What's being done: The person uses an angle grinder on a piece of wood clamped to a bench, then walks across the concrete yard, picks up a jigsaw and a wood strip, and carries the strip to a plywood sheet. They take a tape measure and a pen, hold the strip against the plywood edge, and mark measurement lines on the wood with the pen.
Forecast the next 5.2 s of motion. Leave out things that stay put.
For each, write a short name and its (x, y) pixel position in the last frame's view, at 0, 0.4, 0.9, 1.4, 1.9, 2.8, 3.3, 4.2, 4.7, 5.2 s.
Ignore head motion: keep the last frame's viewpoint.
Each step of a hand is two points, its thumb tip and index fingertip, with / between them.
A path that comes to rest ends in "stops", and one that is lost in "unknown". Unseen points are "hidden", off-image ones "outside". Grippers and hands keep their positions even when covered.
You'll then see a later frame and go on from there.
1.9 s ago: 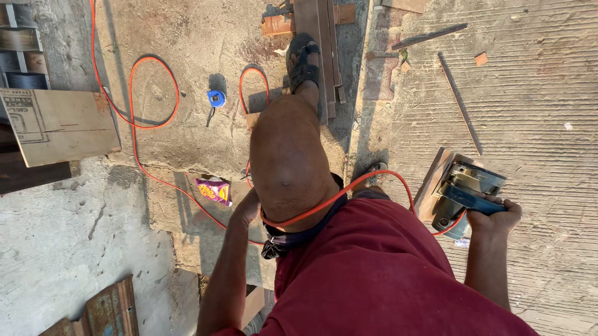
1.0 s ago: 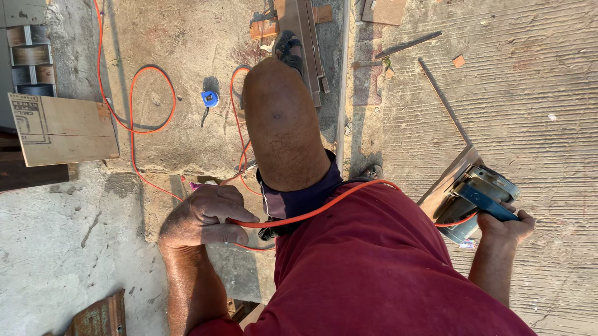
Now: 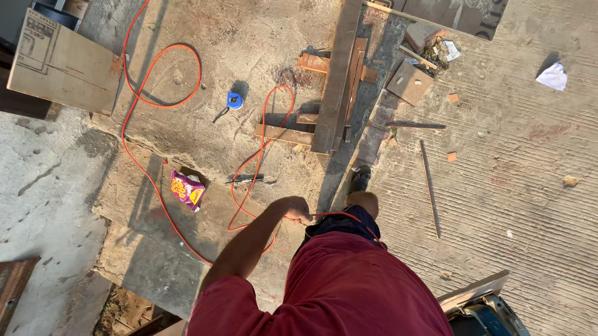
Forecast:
blue circular saw with wooden base: (481, 313) (511, 254) (484, 156) (416, 138) (318, 127) (185, 138) (214, 144) (217, 157) stops
orange power cord: (271, 245) (267, 242) (282, 220) (252, 224) stops
left hand: (313, 220)/(304, 221) (322, 228)/(313, 217) (471, 189)/(470, 169) (435, 157)/(427, 138) (355, 168)/(338, 137) (214, 140)/(217, 131) (243, 138)/(240, 140) (320, 212)/(313, 209) (332, 202)/(328, 195) (368, 216)/(361, 212)
right hand: (521, 318)/(512, 313) (569, 275)/(556, 271) (532, 160)/(520, 161) (440, 134)/(437, 136) (350, 143)/(337, 140) (492, 211)/(494, 198) (489, 251)/(488, 237) (478, 213)/(475, 200) (483, 194)/(477, 182) (503, 177)/(495, 165)

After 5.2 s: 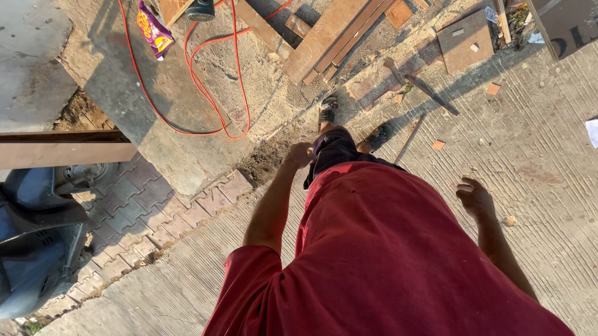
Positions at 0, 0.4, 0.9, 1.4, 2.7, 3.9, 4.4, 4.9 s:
long wooden plank: (327, 35) (327, 35) (327, 35) (327, 35) (327, 35) (327, 35) outside outside
left hand: (320, 153)/(318, 145) (322, 167)/(317, 158) (325, 155)/(324, 147) (327, 159)/(326, 149) (327, 159)/(325, 149) (329, 132)/(326, 124) (345, 85)/(344, 78) (356, 79)/(344, 31)
right hand: (456, 190)/(461, 175) (461, 168)/(465, 152) (460, 182)/(465, 166) (456, 183)/(459, 167) (458, 176)/(461, 160) (444, 175)/(446, 164) (443, 172)/(446, 159) (386, 108)/(388, 99)

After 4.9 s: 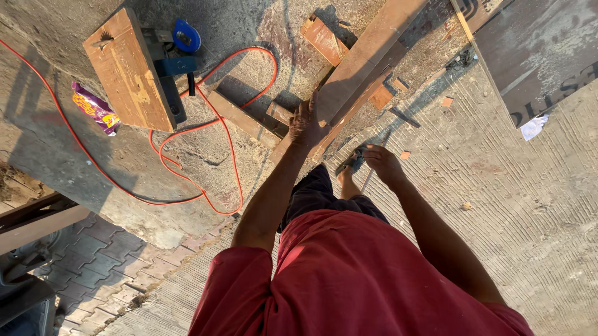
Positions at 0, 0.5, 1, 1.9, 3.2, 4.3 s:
long wooden plank: (360, 63) (321, 38) (275, 38) (275, 38) (275, 38) hidden
notched wood strip: (366, 93) (357, 90) (421, 131) outside outside outside
left hand: (331, 127)/(314, 84) (293, 119)/(269, 81) (337, 127)/(330, 105) (505, 176)/(500, 162) outside/(597, 27) outside/(569, 82)
right hand: (365, 155)/(364, 142) (335, 107)/(340, 107) (387, 152)/(389, 143) (536, 190)/(535, 178) outside outside

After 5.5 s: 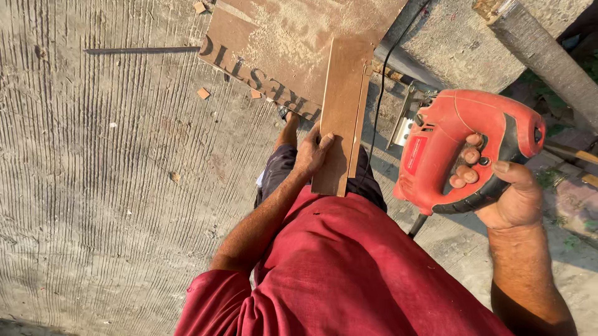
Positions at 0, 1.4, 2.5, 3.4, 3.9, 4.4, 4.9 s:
notched wood strip: (343, 117) (363, 109) (378, 114) (384, 119) stops
red jigsaw: (467, 149) (448, 131) (439, 114) (444, 115) (452, 119) stops
left hand: (332, 135)/(326, 117) (347, 146)/(338, 127) (375, 165)/(358, 135) (379, 168)/(365, 145) stops
right hand: (502, 166)/(479, 148) (496, 123)/(465, 123) (468, 114)/(450, 108) (477, 116)/(467, 118) (490, 123)/(482, 122) stops

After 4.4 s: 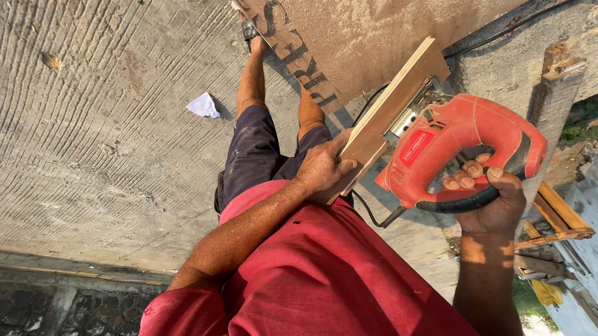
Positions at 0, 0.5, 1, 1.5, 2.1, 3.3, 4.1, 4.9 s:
notched wood strip: (385, 117) (386, 115) (386, 113) (375, 82) (340, 88) (306, 86) outside outside
red jigsaw: (460, 149) (462, 148) (471, 154) (541, 240) outside outside outside outside
left hand: (356, 164)/(352, 130) (355, 163)/(352, 132) (355, 161)/(352, 126) (350, 123)/(350, 84) (332, 125)/(327, 93) (306, 123)/(289, 88) outside (230, 8)/outside
right hand: (493, 176)/(485, 169) (494, 175)/(485, 169) (494, 183)/(485, 170) (528, 242)/(520, 219) outside outside (365, 107)/(370, 94) (330, 151)/(344, 139)

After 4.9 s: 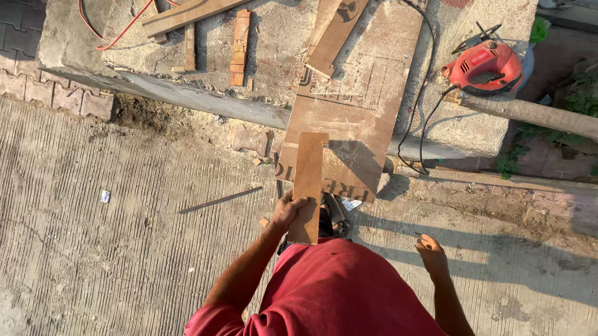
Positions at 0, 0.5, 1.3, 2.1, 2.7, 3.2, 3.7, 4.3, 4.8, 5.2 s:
notched wood strip: (307, 187) (285, 210) (245, 177) (257, 166) (286, 136) (290, 144) (317, 176) (269, 111) (277, 61) (274, 62)
large printed plywood sheet: (353, 89) (353, 89) (342, 133) (356, 94) (356, 86) (348, 98) (351, 55) stops
left hand: (305, 199)/(306, 190) (283, 222)/(284, 213) (243, 194)/(242, 184) (253, 179)/(251, 169) (273, 154)/(272, 146) (273, 158)/(273, 151) (292, 182)/(301, 182) (266, 123)/(266, 117) (270, 96)/(253, 84) (268, 125)/(262, 112)
right hand: (412, 239)/(419, 228) (387, 281)/(390, 269) (371, 207)/(371, 206) (366, 196)/(369, 198) (365, 175)/(363, 176) (372, 164)/(383, 166) (375, 179)/(373, 173) (354, 197)/(361, 192) (378, 159)/(381, 154) (350, 167)/(358, 163)

